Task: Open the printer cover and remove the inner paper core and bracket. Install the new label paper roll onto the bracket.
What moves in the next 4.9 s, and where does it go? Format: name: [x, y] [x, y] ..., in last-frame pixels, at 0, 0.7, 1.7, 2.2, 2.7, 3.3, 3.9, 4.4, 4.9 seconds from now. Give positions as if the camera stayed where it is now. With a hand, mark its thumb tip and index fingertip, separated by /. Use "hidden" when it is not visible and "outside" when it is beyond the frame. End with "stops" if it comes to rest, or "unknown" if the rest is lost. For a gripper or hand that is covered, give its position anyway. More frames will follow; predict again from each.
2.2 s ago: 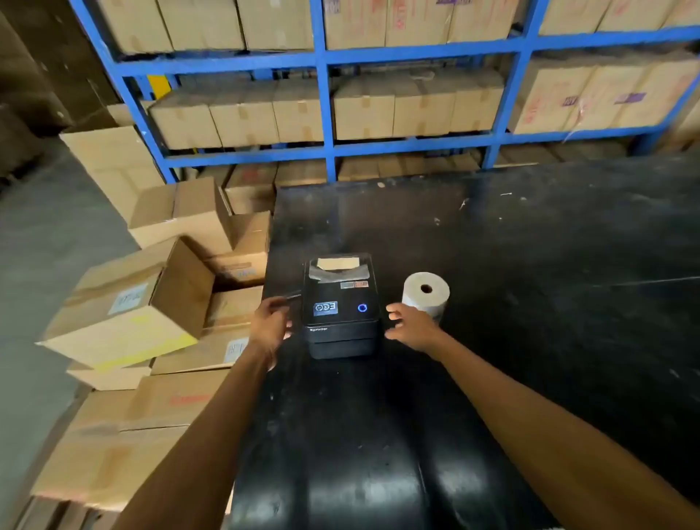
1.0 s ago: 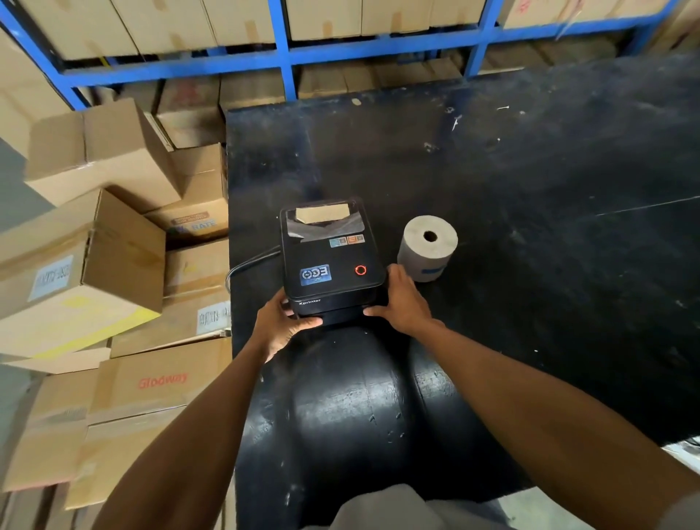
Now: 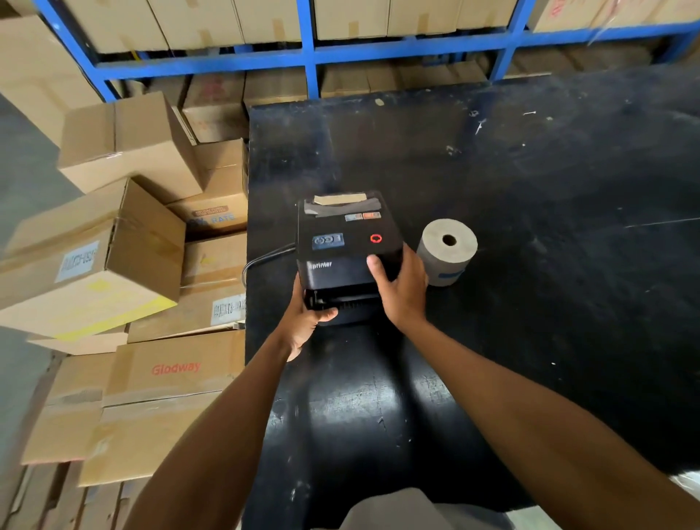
black label printer cover: [348, 236] [336, 165] stops
brown cardboard core: hidden [343, 238] [349, 227] [418, 268] [496, 321] [494, 328] [466, 331] [466, 340] [465, 341]
black roll spindle bracket: hidden [370, 236] [375, 228] [446, 271] [526, 322] [523, 324] [537, 322] [520, 336] [518, 336]
black spindle end guide: hidden [317, 242] [320, 230] [390, 268] [442, 324] hidden hidden hidden [445, 349]
left hand: [337, 319]/[318, 271] [340, 297]/[318, 257] [325, 225]/[320, 224] [394, 266]/[387, 263] [455, 327]/[436, 333] [471, 308]/[458, 320] [476, 321]/[458, 331] [481, 328]/[457, 335] [470, 267]/[457, 245]
right hand: [371, 256]/[388, 244] [381, 206]/[386, 169] [382, 226]/[379, 221] [449, 268]/[440, 267] [533, 317]/[523, 317] [527, 316]/[517, 318] [565, 315]/[555, 322] [550, 323]/[541, 328] [502, 288]/[493, 284]

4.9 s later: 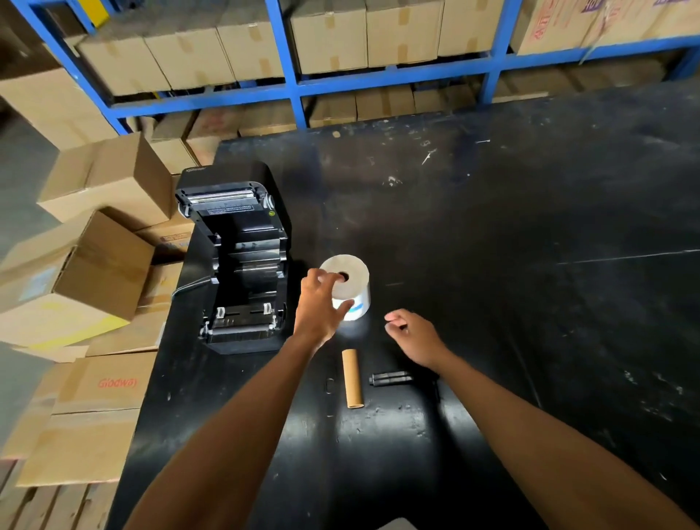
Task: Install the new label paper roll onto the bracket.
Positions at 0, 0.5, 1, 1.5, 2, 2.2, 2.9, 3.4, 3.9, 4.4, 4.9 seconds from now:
black roll spindle bracket: [398, 378] [398, 378] [398, 378] [398, 378] [398, 378] [398, 378] [398, 378] [398, 378] [408, 378] [405, 384] [412, 381]
white label paper roll: [346, 286] [347, 287] [360, 291] [365, 279] [368, 282] [368, 282] [366, 297] [355, 307] [343, 330] [327, 335] [324, 333]
blue tape strip: [357, 307] [359, 297] [361, 287] [372, 275] [377, 279] [375, 278] [454, 354] stops
left hand: [352, 305]/[343, 283] [363, 302]/[344, 289] [354, 274]/[357, 286] [365, 263]/[362, 275] [369, 265]/[363, 278] [368, 264]/[363, 277] [358, 280]/[357, 291] [346, 290]/[346, 300] [327, 317]/[331, 326] [308, 325]/[313, 332] [303, 328]/[309, 330]
right hand: [390, 327]/[387, 322] [369, 302]/[369, 292] [380, 268]/[375, 265] [375, 263]/[374, 254] [385, 258]/[380, 262] [380, 269]/[379, 267] [457, 353]/[455, 332] [455, 351]/[455, 345] [441, 369]/[435, 364] [434, 378]/[433, 371] [447, 382]/[440, 372]

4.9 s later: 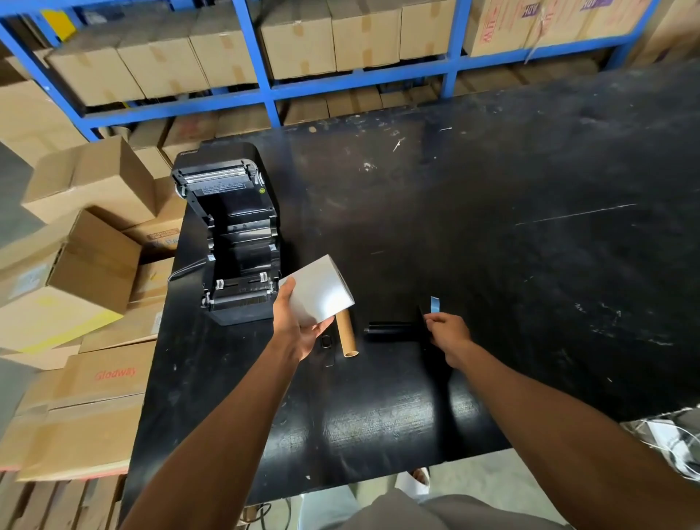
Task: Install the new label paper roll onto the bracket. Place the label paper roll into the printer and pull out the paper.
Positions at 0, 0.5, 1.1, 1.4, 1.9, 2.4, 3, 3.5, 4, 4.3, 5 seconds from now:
black roll spindle bracket: [399, 329] [382, 279] [344, 255] [317, 250] [306, 260] [284, 241] [326, 273] [328, 284] [306, 270] [275, 254] hidden
black spindle end guide: [326, 342] [326, 342] hidden hidden hidden hidden hidden hidden [295, 294] [264, 249] [239, 236]
white label paper roll: [318, 291] [321, 286] [294, 263] [280, 251] [276, 258] [312, 251] [350, 283] [352, 294] [333, 280] [306, 259] [269, 236]
left hand: [300, 281]/[305, 286] [302, 278]/[308, 280] [277, 249]/[268, 261] [260, 235]/[252, 247] [258, 241]/[248, 248] [295, 230]/[284, 231] [329, 341]/[320, 329] [304, 344]/[311, 336] [287, 303]/[296, 301] [258, 249]/[260, 242] [231, 241]/[232, 229]
right hand: [430, 326]/[423, 320] [409, 284]/[399, 277] [362, 251]/[357, 242] [317, 251]/[316, 244] [310, 243]/[298, 258] [339, 240]/[333, 252] [378, 276]/[360, 282] [380, 287]/[362, 292] [358, 267]/[347, 279] [326, 241]/[326, 257] [284, 214]/[288, 234]

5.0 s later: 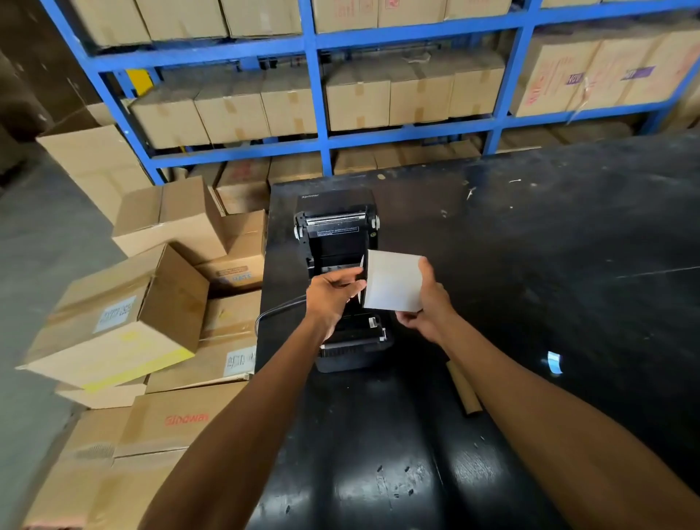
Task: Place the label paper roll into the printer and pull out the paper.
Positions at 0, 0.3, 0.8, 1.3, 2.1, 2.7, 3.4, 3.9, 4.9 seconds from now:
black spindle end guide: [364, 280] [350, 279] hidden hidden hidden hidden hidden hidden hidden
white label paper roll: [394, 281] [379, 278] [342, 277] [340, 280] [347, 284] [344, 285] [346, 289] stops
left hand: [361, 285]/[359, 272] [343, 269]/[350, 273] [327, 269]/[334, 279] [326, 275]/[329, 279] [333, 292]/[324, 284] [330, 292]/[318, 282] [332, 298]/[319, 289] [331, 298]/[320, 289] [334, 312]/[323, 312]
right hand: [417, 260]/[410, 279] [400, 255]/[401, 276] [356, 256]/[369, 265] [358, 263]/[366, 269] [365, 279]/[372, 274] [364, 281]/[369, 276] [364, 290]/[371, 286] [365, 293]/[373, 289] [359, 304]/[365, 308]

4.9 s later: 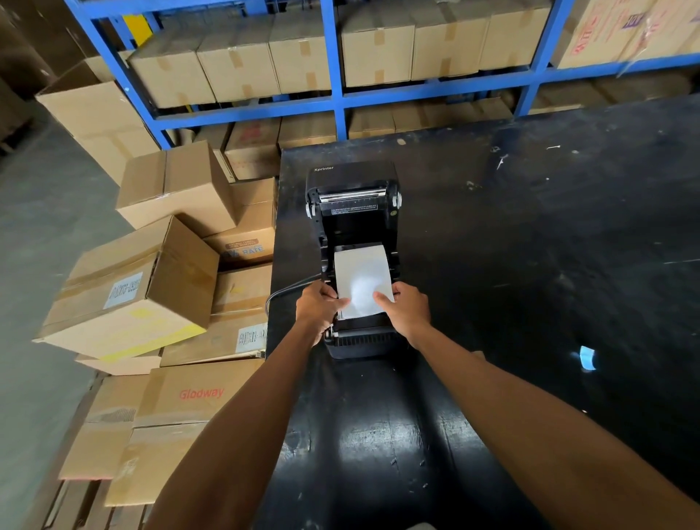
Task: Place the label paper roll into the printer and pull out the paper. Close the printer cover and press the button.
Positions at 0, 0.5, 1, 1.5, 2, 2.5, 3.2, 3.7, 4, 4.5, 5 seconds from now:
left hand: [348, 299]/[336, 298] [349, 301]/[341, 300] [356, 310]/[354, 299] [364, 333]/[371, 321] [363, 331]/[372, 319] [360, 336]/[366, 326] [351, 339]/[359, 335] [346, 356]/[356, 349] [347, 365]/[359, 358] [352, 309]/[352, 309] [303, 168]/[318, 173]
right hand: [376, 290]/[382, 295] [385, 294]/[390, 304] [388, 299]/[385, 301] [383, 300]/[385, 299] [396, 306]/[391, 299] [382, 326]/[376, 317] [392, 335]/[382, 329] [397, 345]/[387, 346] [397, 355]/[388, 356] [391, 329]/[392, 329] [400, 162]/[397, 173]

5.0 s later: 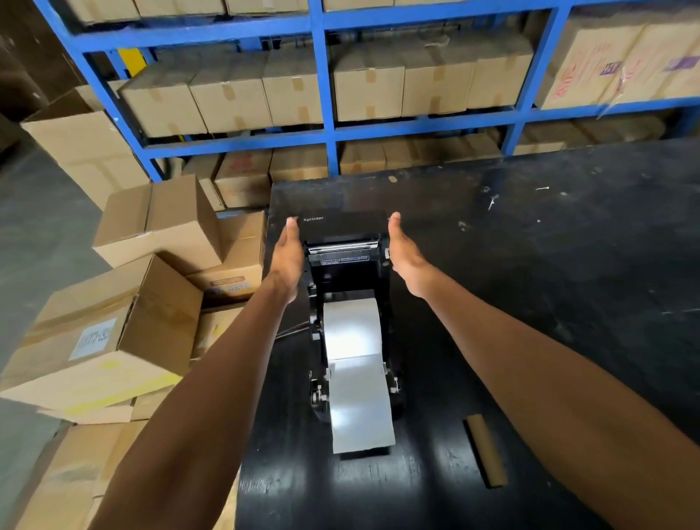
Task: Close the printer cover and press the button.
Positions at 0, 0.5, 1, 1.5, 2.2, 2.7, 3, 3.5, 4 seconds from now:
black label printer cover: [346, 249] [347, 303] [352, 340] [354, 345] stops
left hand: [291, 220]/[308, 222] [301, 282]/[320, 290] [318, 340]/[311, 321] [329, 372]/[311, 338] [325, 380]/[310, 348] [327, 379]/[310, 347] [329, 382]/[308, 350] stops
right hand: [394, 215]/[390, 222] [385, 276]/[369, 289] [395, 336]/[402, 318] [394, 366]/[401, 332] [404, 373]/[407, 343] [407, 378]/[409, 346] [407, 376]/[410, 345] [408, 375]/[409, 346] [407, 381]/[410, 347]

